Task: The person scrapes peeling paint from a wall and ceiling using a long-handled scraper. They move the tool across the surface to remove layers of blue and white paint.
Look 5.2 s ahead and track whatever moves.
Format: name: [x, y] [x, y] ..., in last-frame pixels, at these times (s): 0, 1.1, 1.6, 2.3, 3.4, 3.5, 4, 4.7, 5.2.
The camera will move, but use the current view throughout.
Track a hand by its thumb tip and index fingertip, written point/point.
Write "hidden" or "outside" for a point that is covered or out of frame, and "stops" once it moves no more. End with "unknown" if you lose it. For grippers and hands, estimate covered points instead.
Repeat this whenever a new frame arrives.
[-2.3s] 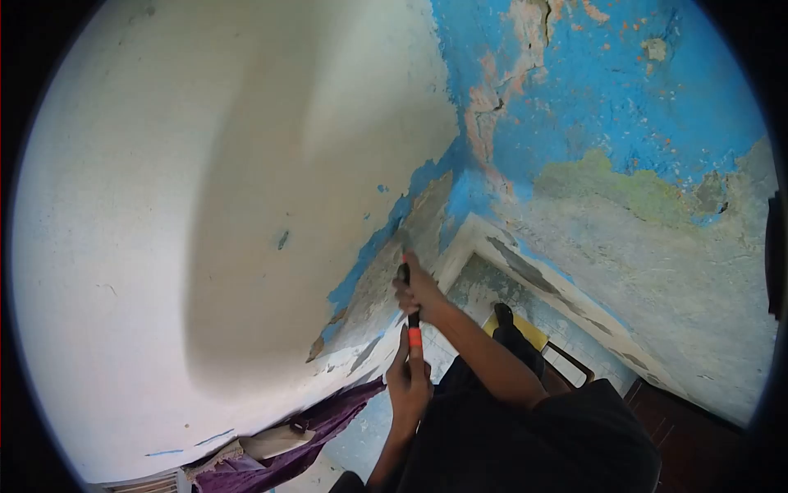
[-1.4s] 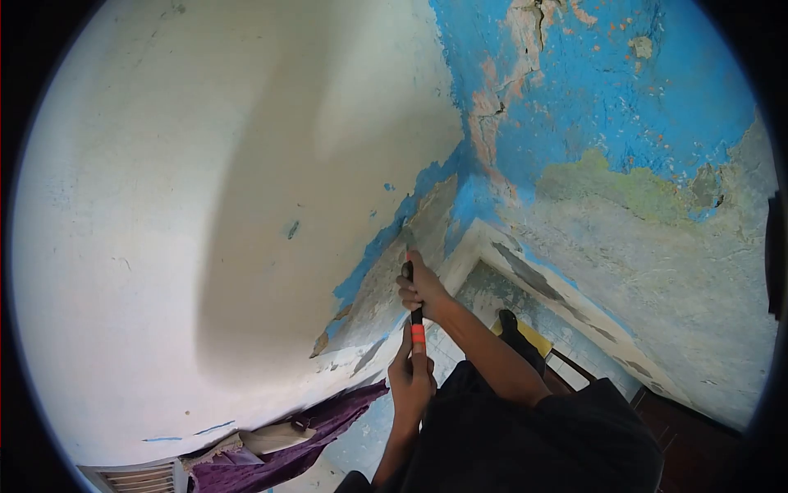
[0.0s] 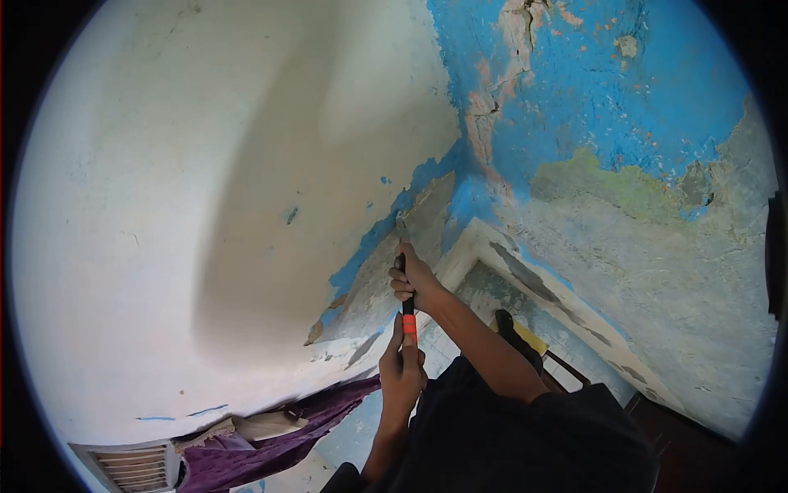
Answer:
left hand: [411, 339]/[402, 321] [409, 327]/[403, 311] [410, 325]/[404, 310] [413, 329]/[406, 314] [420, 326]/[410, 310] [418, 331]/[409, 314] [415, 327]/[408, 313] [413, 320]/[406, 307] [418, 319]/[410, 306]

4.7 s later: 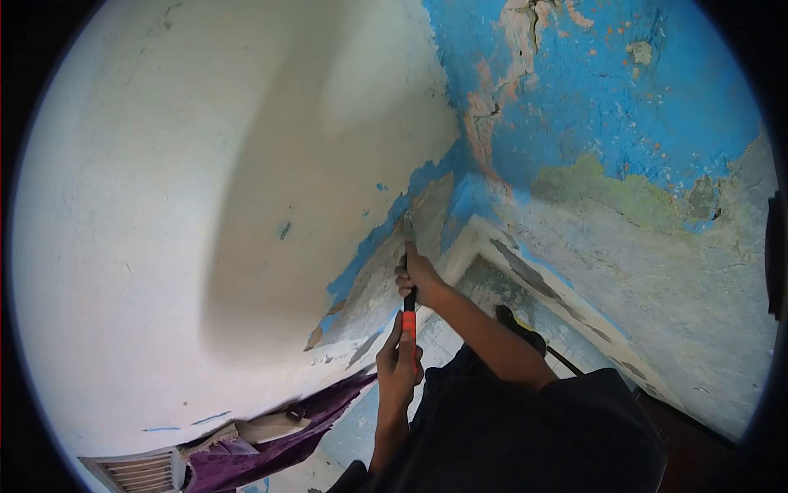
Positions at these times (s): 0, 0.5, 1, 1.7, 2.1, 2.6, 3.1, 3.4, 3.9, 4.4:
scraper with black and orange handle: [410, 292] [412, 292] [420, 278] [426, 260] [427, 260] [426, 264] [419, 259] [420, 260] [427, 266] [427, 268]
left hand: [411, 331]/[404, 315] [416, 329]/[408, 314] [441, 325]/[439, 333] [474, 282]/[476, 287] [477, 282]/[478, 286] [473, 285]/[473, 288] [468, 282]/[466, 283] [470, 283]/[467, 284] [471, 291]/[465, 288] [468, 293]/[464, 291]
right hand: [406, 239]/[406, 264] [406, 239]/[408, 265] [413, 248]/[419, 271] [417, 255]/[421, 255] [418, 258]/[423, 258] [415, 262]/[418, 262] [412, 264]/[415, 262] [407, 259]/[411, 257] [414, 263]/[417, 264] [412, 264]/[417, 266]

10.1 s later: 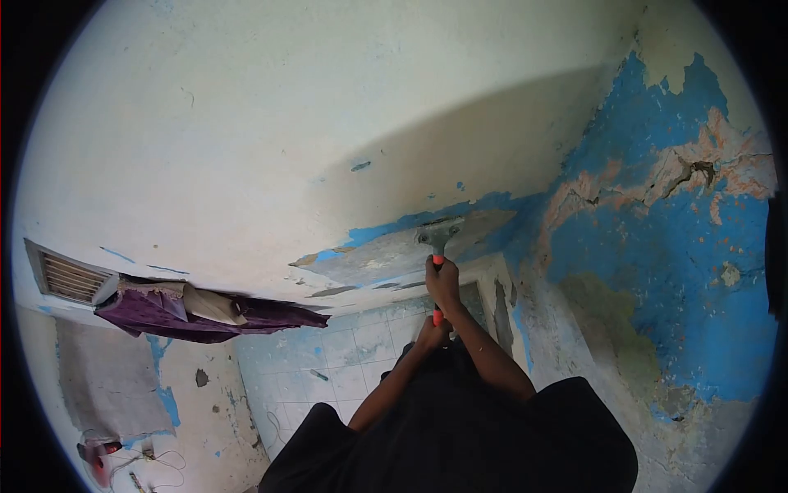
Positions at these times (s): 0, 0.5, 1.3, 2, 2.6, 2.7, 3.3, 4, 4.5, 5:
left hand: [448, 322]/[447, 326] [450, 322]/[449, 326] [446, 323]/[446, 325] [441, 323]/[441, 325] [440, 321]/[439, 322] [441, 316]/[440, 319] [449, 322]/[449, 323] [469, 309]/[468, 309] [471, 314]/[470, 317] [466, 318]/[467, 319]
right hand: [429, 257]/[431, 268] [429, 255]/[431, 265] [426, 256]/[427, 268] [417, 264]/[419, 274] [414, 262]/[415, 272] [413, 255]/[414, 266] [418, 263]/[425, 273] [430, 257]/[436, 271] [429, 261]/[437, 274] [424, 262]/[431, 275]

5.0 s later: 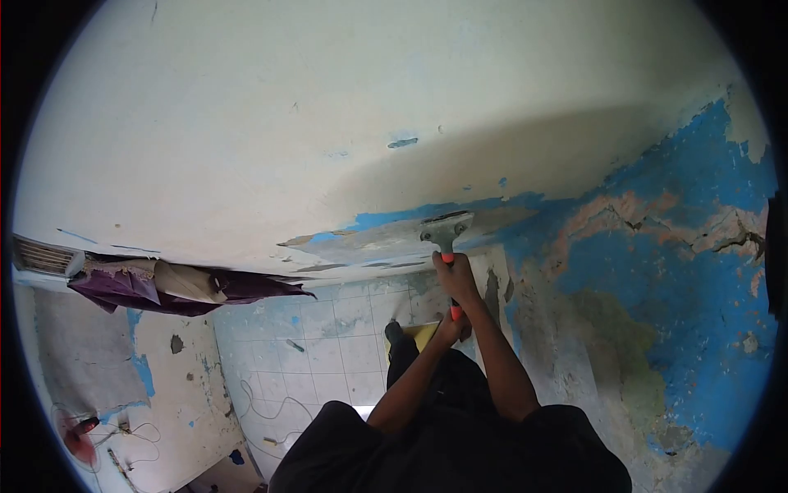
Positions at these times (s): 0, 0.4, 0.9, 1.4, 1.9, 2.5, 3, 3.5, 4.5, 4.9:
scraper with black and orange handle: [449, 265] [441, 268] [437, 270] [433, 271] [428, 271] [422, 269] [418, 265] [440, 266] [443, 266] [447, 265]
left hand: [468, 317]/[469, 319] [462, 320]/[462, 324] [459, 322]/[458, 327] [456, 323]/[454, 327] [451, 325]/[447, 328] [447, 322]/[442, 328] [439, 324]/[437, 331] [453, 324]/[449, 329] stops
right hand: [435, 256]/[440, 270] [426, 259]/[432, 274] [422, 263]/[428, 279] [416, 264]/[424, 282] [412, 264]/[420, 282] [404, 261]/[416, 278] [401, 259]/[412, 277] [424, 257]/[431, 276] [427, 254]/[436, 272] [430, 256]/[441, 272]

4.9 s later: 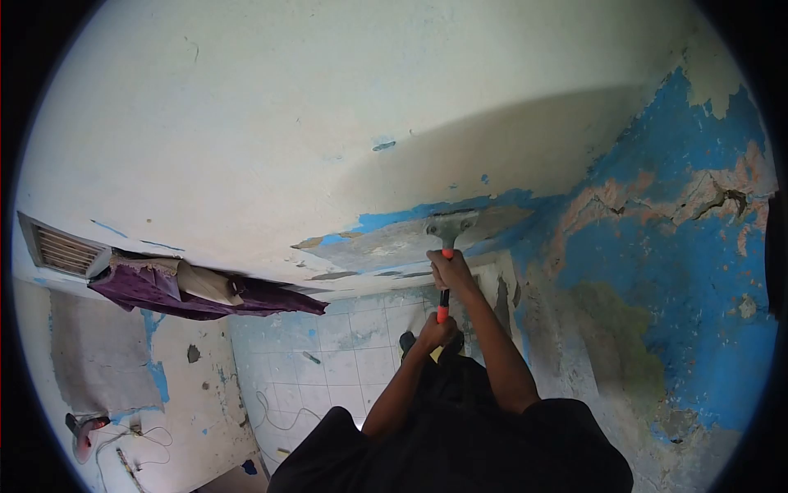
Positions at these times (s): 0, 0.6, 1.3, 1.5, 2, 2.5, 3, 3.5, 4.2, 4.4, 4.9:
scraper with black and orange handle: [447, 264] [441, 266] [420, 271] [420, 272] [421, 272] [420, 271] [417, 274] [422, 267] [432, 270] stops
left hand: [454, 322]/[450, 330] [451, 322]/[447, 328] [427, 321]/[424, 326] [429, 324]/[427, 329] [431, 328]/[429, 334] [431, 325]/[429, 331] [433, 331]/[428, 337] [437, 319]/[433, 325] stops
right hand: [430, 254]/[440, 269] [423, 255]/[433, 270] [400, 255]/[407, 270] [401, 260]/[408, 275] [401, 261]/[410, 277] [400, 262]/[411, 277] [399, 267]/[407, 280] [404, 258]/[414, 272] [417, 259]/[422, 274] stops

